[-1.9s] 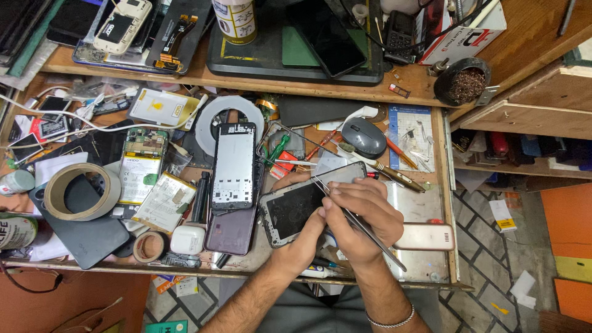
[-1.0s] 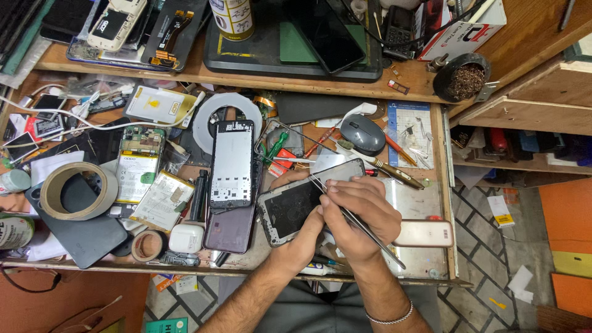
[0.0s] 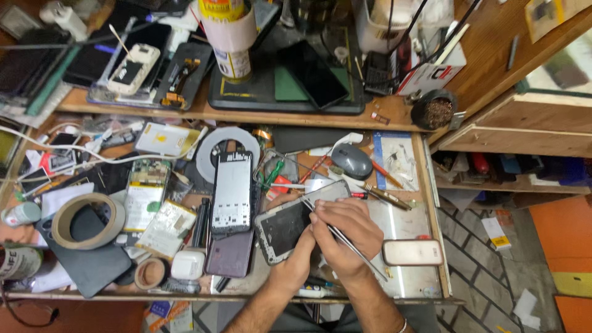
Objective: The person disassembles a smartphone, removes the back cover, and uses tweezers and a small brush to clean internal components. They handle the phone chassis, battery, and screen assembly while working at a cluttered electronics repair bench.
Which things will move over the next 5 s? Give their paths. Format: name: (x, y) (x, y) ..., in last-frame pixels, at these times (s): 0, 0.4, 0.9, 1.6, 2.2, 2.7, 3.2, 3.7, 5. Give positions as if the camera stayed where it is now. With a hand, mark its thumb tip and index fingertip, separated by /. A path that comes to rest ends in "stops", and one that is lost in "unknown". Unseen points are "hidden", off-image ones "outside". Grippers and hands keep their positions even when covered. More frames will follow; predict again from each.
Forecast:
gray phone chassis with black patch: (304, 220) (294, 225) (304, 219) (297, 215) (296, 213) (301, 219) (300, 216) (321, 200) (317, 221)
long metal tweezers: (346, 241) (344, 231) (365, 238) (348, 213) (350, 217) (356, 223) (360, 216) (382, 203) (348, 223)
left hand: (312, 225)/(295, 200) (316, 215)/(307, 188) (311, 226)/(313, 194) (311, 226)/(307, 188) (306, 220)/(303, 187) (311, 224)/(302, 193) (300, 211)/(285, 180) (261, 198)/(300, 183) (308, 209)/(314, 184)
right hand: (315, 213)/(319, 208) (326, 218)/(328, 205) (332, 218)/(339, 216) (319, 206)/(331, 207) (327, 210)/(340, 208) (329, 211)/(345, 212) (332, 195)/(351, 199) (358, 178)/(375, 183) (326, 205)/(332, 203)

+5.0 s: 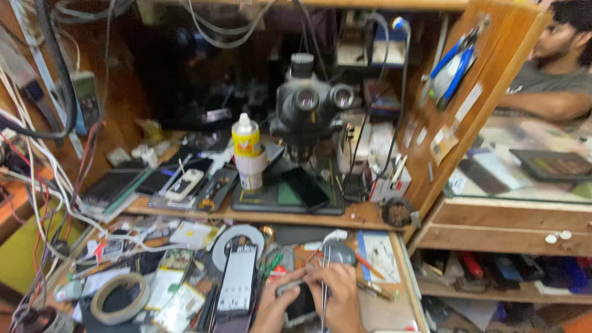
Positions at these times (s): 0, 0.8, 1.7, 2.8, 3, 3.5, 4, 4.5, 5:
gray phone chassis with black patch: (303, 298) (307, 286) (298, 284) (299, 285) (299, 284) (298, 285) (288, 281) (279, 287) (279, 279)
long metal tweezers: (325, 294) (334, 286) (324, 289) (321, 291) (322, 291) (326, 291) hidden hidden hidden
left hand: (298, 291)/(304, 269) (292, 284)/(300, 269) (283, 281)/(290, 265) (282, 281)/(290, 267) (282, 282)/(290, 268) (280, 282)/(289, 268) (271, 283)/(271, 271) (267, 289)/(250, 266) outside/(306, 295)
right hand: (307, 278)/(311, 276) (320, 265)/(326, 266) (300, 280)/(301, 270) (298, 279)/(299, 273) (298, 279)/(299, 272) (304, 276)/(305, 270) (342, 261)/(341, 255) (326, 289)/(331, 275) (327, 294)/(326, 270)

